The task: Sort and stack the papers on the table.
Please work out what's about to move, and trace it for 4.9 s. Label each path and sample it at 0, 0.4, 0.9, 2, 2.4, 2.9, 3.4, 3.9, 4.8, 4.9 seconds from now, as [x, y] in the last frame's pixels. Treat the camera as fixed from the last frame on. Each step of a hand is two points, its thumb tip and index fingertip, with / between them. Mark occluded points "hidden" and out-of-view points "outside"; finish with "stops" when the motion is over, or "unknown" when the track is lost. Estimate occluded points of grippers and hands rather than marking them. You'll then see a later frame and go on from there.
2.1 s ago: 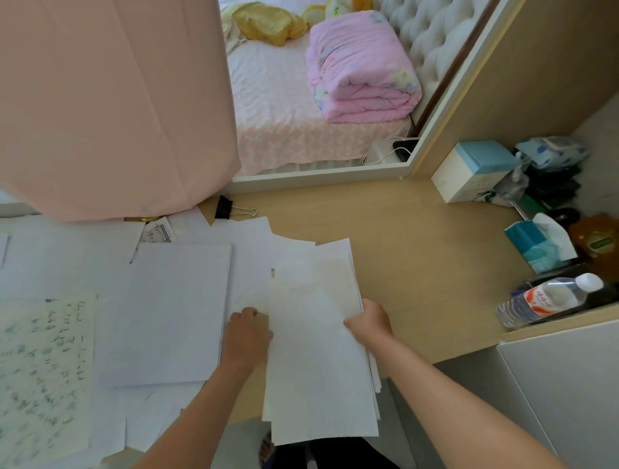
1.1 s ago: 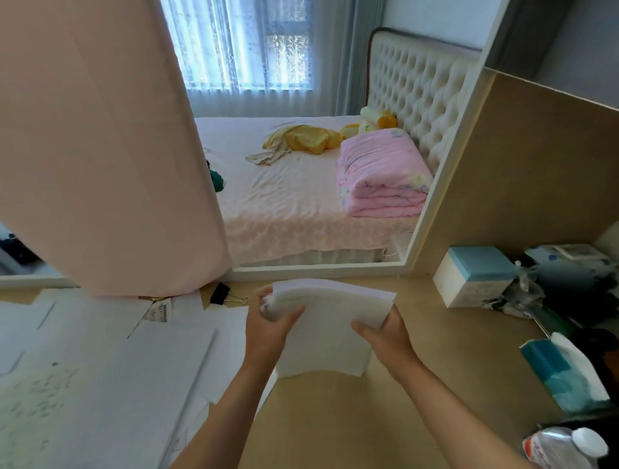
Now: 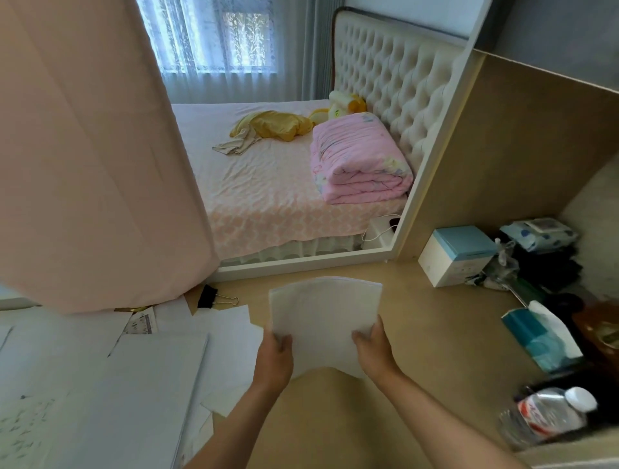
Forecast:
stack of white papers: [324, 324] [301, 330] [169, 394] [148, 417] [143, 411] [215, 316] [244, 341] [253, 338] [344, 367] [347, 365]
left hand: [287, 335]/[284, 318] [258, 318]/[260, 317] [121, 378]/[115, 365] [103, 405]/[87, 385] [107, 403]/[88, 381] [168, 325]/[159, 314] [176, 304]/[187, 305] [210, 347]/[196, 331] [335, 357]/[315, 344] [341, 356]/[315, 342]
right hand: [356, 336]/[360, 314] [338, 329]/[339, 321] [197, 372]/[203, 356] [165, 391]/[171, 385] [147, 390]/[152, 368] [231, 326]/[237, 308] [265, 335]/[278, 309] [272, 342]/[285, 321] [362, 354]/[376, 339] [365, 356]/[387, 333]

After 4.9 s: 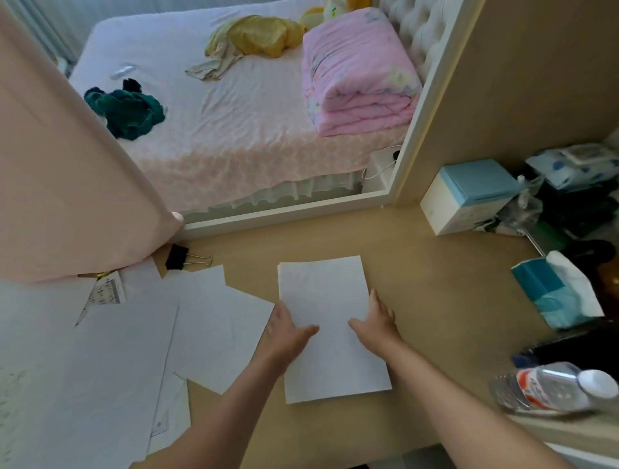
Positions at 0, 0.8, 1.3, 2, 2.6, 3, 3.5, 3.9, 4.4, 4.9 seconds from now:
blank white sheet: [111, 382] [111, 382] [118, 383] [100, 397] [43, 358] [40, 333] hidden hidden hidden hidden
cream sheet with green handwriting: [14, 406] [14, 406] [14, 406] [11, 461] outside [31, 391] [151, 354] [157, 367] [169, 360] [138, 403]
faintly marked white sheet: hidden hidden hidden hidden outside outside outside outside [19, 461] outside
left hand: [318, 325]/[293, 307] [146, 344]/[142, 331] [52, 400]/[32, 374] outside outside outside [62, 390]/[44, 373] [99, 391]/[73, 375] [13, 441]/outside outside
right hand: [348, 321]/[375, 293] [187, 333]/[188, 327] [116, 373]/[153, 354] [113, 359]/[110, 356] [67, 351]/[82, 324] [3, 388]/[15, 367] [162, 337]/[157, 322] [158, 345]/[173, 335] [166, 332]/[156, 336] [107, 393]/[122, 372]

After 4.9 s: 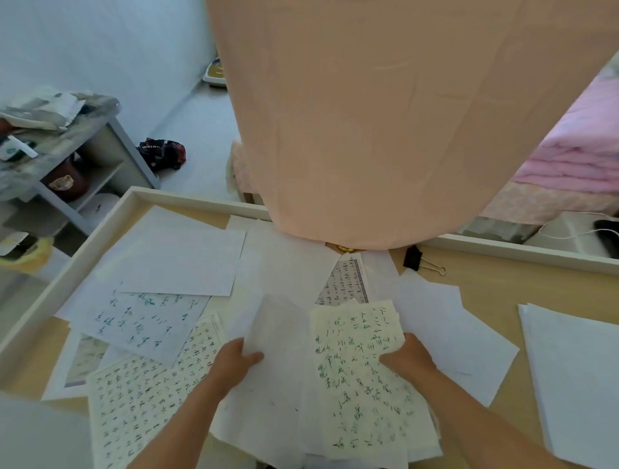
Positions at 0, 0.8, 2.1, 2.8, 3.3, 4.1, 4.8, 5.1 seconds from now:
cream sheet with green handwriting: [366, 377] [309, 367] [404, 359] [422, 336] [423, 319] hidden hidden hidden
loose bundle of white sheets: hidden [248, 329] [334, 298] [358, 344] [366, 372] [386, 379] [422, 357] [399, 354]
purple-bordered calligraphy sheet: [344, 282] [344, 282] [344, 282] [344, 282] [344, 282] [344, 282] [323, 291] [318, 295]
left hand: [261, 353]/[258, 350] [283, 370]/[286, 361] [306, 288]/[308, 284] [374, 424]/[382, 397] [331, 328]/[324, 315] [360, 325]/[362, 321] [327, 302]/[328, 299] [325, 275]/[323, 273]
right hand: [379, 360]/[387, 346] [346, 369]/[350, 351] [425, 368]/[426, 363] [395, 352]/[398, 358] [385, 373]/[391, 353] [414, 364]/[415, 345] [467, 355]/[467, 347] [439, 349]/[439, 341]

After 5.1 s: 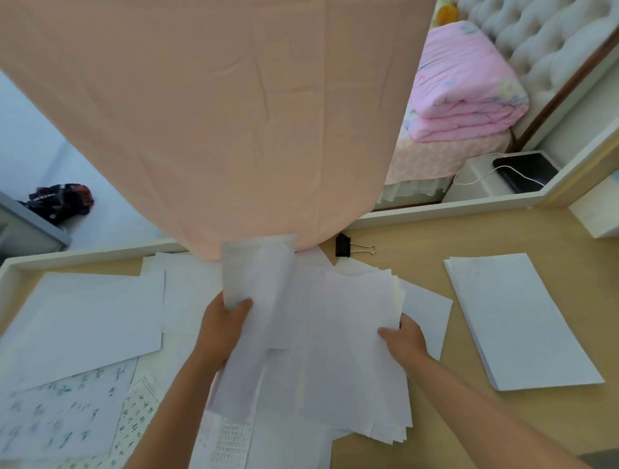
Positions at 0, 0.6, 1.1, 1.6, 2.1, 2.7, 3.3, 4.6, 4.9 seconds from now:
loose bundle of white sheets: [348, 348] [296, 377] [296, 375] [299, 346] [259, 377] [282, 362] [317, 356] [283, 387] [255, 383]
purple-bordered calligraphy sheet: [251, 319] [244, 382] hidden hidden hidden hidden hidden hidden hidden
plain white sheet: [427, 314] [427, 314] [427, 314] [427, 314] [392, 307] [376, 316] [387, 323] hidden hidden
left hand: [247, 300]/[246, 297] [209, 373]/[211, 386] [261, 373]/[256, 358] [266, 350]/[263, 337] [217, 382]/[214, 367] [242, 362]/[244, 339] [280, 350]/[278, 338] [244, 373]/[242, 354] [210, 354]/[216, 352]
right hand: [381, 330]/[380, 322] [324, 343]/[326, 337] [320, 356]/[323, 336] [334, 323]/[324, 316] [306, 316]/[306, 272] [385, 298]/[387, 300] [389, 314]/[404, 295] [308, 366]/[314, 349] [292, 360]/[298, 337]

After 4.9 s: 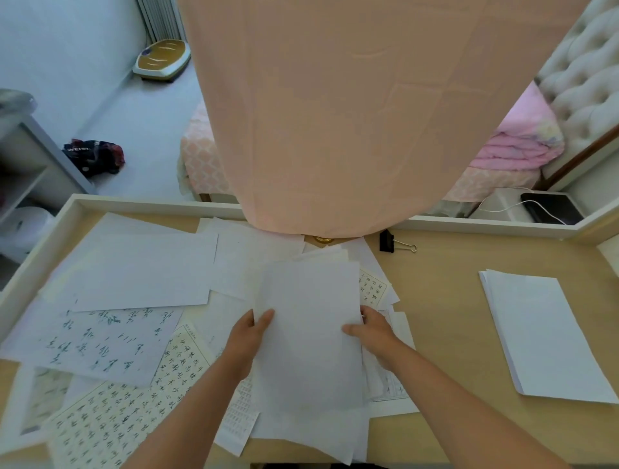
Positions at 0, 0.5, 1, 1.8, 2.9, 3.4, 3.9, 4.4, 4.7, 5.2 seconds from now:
loose bundle of white sheets: [311, 343] [325, 348] [339, 336] stops
white calligraphy practice sheet: [145, 271] [145, 271] [145, 271] [168, 272] [144, 359] [165, 410] [147, 414] [167, 369] [176, 370] [151, 386]
beige calligraphy sheet with border: [251, 256] [251, 256] [251, 256] [211, 247] [205, 324] [126, 335] [147, 347] [205, 308] [228, 326] [198, 348]
white sheet with green handwriting: [102, 340] [102, 340] [102, 340] [102, 340] [102, 340] [102, 340] [102, 316] [186, 256] [216, 252] [186, 276]
cream grid sheet with black characters: [126, 411] [126, 411] [126, 411] [126, 411] [126, 411] [126, 411] [126, 411] [132, 433] [84, 411] [76, 356]
left hand: [272, 310]/[274, 310] [290, 330]/[274, 307] [206, 304]/[194, 282] [151, 272]/[151, 284] [49, 365]/[52, 363] [49, 372]/[47, 366] [86, 399]/[65, 366] [98, 405]/[78, 356] [51, 381]/[49, 381] [52, 404]/[59, 390]
right hand: [344, 330]/[348, 312] [356, 333]/[370, 312] [254, 299]/[256, 277] [242, 252]/[241, 256] [217, 340]/[215, 330] [156, 308]/[161, 301] [137, 323]/[157, 284] [208, 288]/[217, 283] [233, 311]/[247, 303] [207, 331]/[219, 327]

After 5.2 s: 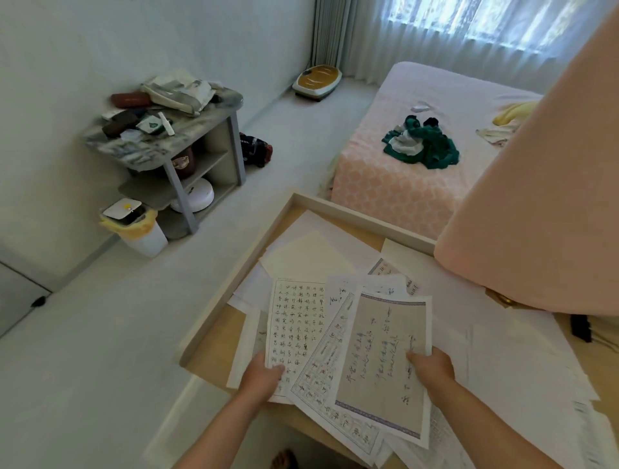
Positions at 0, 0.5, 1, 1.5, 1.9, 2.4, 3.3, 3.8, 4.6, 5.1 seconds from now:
white calligraphy practice sheet: [324, 377] [303, 388] [351, 431] [364, 423] hidden hidden hidden hidden hidden hidden
beige calligraphy sheet with border: [384, 363] [366, 368] [382, 356] [369, 340] [484, 380] [531, 422] [434, 394] [422, 397] [461, 369] [434, 369]
white sheet with green handwriting: [363, 287] [319, 291] [313, 350] hidden hidden hidden hidden hidden hidden hidden
cream grid sheet with black characters: [295, 329] [313, 310] [329, 293] [364, 260] [447, 289] [479, 332] [430, 315] [420, 320] [396, 286] [361, 303]
left hand: [281, 364]/[280, 353] [300, 320]/[293, 319] [309, 336]/[315, 325] [342, 322]/[344, 305] [449, 348]/[441, 336] [508, 401]/[473, 367] [412, 362]/[406, 352] [404, 368]/[393, 340] [427, 367]/[419, 356] [403, 363]/[382, 356]
right hand: [407, 353]/[412, 352] [388, 349]/[387, 346] [408, 356]/[412, 342] [399, 342]/[408, 335] [517, 389]/[516, 366] [576, 431]/[579, 417] [477, 406]/[468, 392] [469, 403]/[474, 400] [489, 349]/[488, 347] [447, 340]/[445, 331]

